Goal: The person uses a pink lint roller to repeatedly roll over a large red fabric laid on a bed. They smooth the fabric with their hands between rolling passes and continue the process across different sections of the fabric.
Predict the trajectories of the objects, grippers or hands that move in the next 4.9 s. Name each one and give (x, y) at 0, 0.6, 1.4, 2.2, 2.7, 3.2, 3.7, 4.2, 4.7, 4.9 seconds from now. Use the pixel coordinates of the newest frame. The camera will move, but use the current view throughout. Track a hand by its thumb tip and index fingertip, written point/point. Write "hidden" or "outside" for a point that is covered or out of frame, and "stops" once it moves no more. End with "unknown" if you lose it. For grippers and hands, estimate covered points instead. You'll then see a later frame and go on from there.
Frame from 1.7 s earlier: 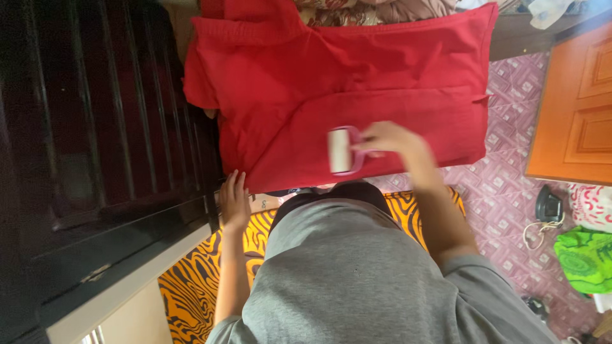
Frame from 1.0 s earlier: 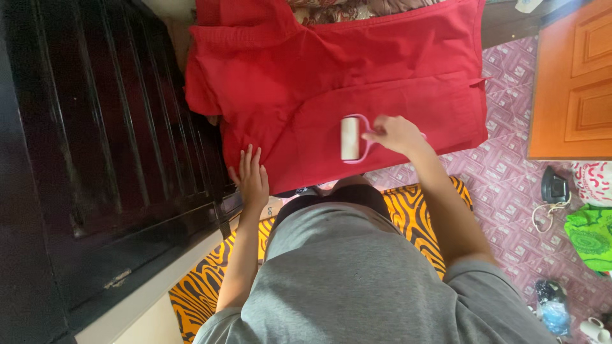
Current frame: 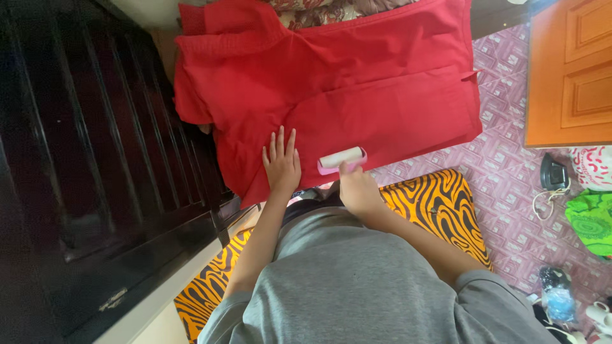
pink lint roller: (343, 161) (342, 143) (327, 151) (327, 158) (441, 131) (322, 121) (408, 109) (323, 125) (389, 112) (433, 112)
left hand: (296, 151)/(292, 129) (294, 154)/(292, 135) (294, 152)/(284, 133) (296, 150)/(285, 132) (297, 153)/(285, 134) (295, 154)/(284, 135) stops
right hand: (345, 179)/(345, 162) (352, 158)/(352, 140) (338, 150)/(346, 146) (339, 156)/(346, 149) (451, 131)/(455, 127) (331, 125)/(340, 126) (421, 111)/(424, 112) (333, 125)/(344, 128) (403, 114)/(413, 117) (446, 112)/(451, 114)

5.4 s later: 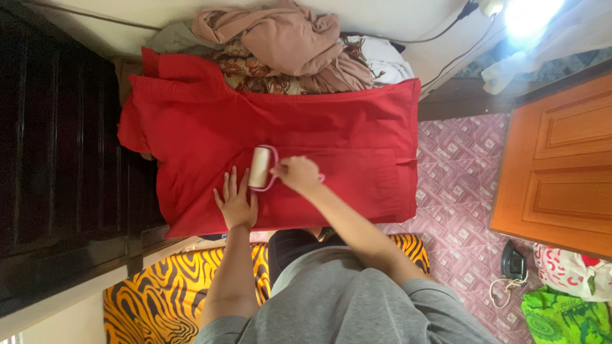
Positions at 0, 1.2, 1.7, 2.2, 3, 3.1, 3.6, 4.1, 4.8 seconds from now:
pink lint roller: (265, 168) (293, 187) (384, 195) (337, 205) (320, 214) (351, 211) (333, 205) (315, 200) (213, 211)
left hand: (253, 190)/(246, 169) (254, 189)/(245, 169) (254, 189)/(245, 169) (253, 190)/(246, 169) (253, 191)/(245, 170) (253, 191)/(245, 170) (249, 192)/(240, 171) (216, 235)/(208, 206) (162, 239)/(164, 225)
right hand: (275, 171)/(284, 171) (305, 189)/(315, 192) (395, 196)/(402, 200) (349, 207)/(360, 210) (334, 217)/(341, 215) (363, 214)/(368, 213) (344, 208)/(350, 212) (326, 202)/(333, 208) (224, 213)/(235, 209)

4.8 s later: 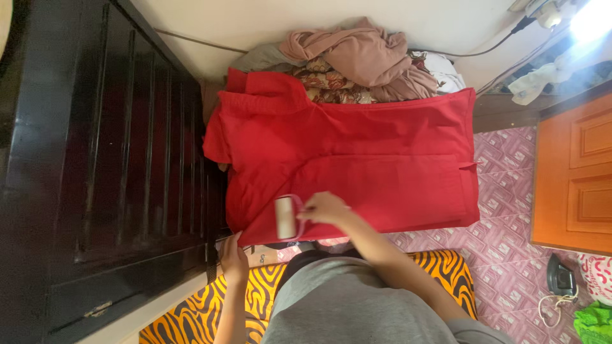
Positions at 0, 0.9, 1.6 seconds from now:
pink lint roller: (290, 217) (279, 228) (342, 183)
left hand: (237, 247)/(239, 232) (245, 251)/(243, 238) (256, 237)/(253, 236)
right hand: (301, 219)/(308, 215) (291, 224)/(296, 216) (351, 180)/(357, 179)

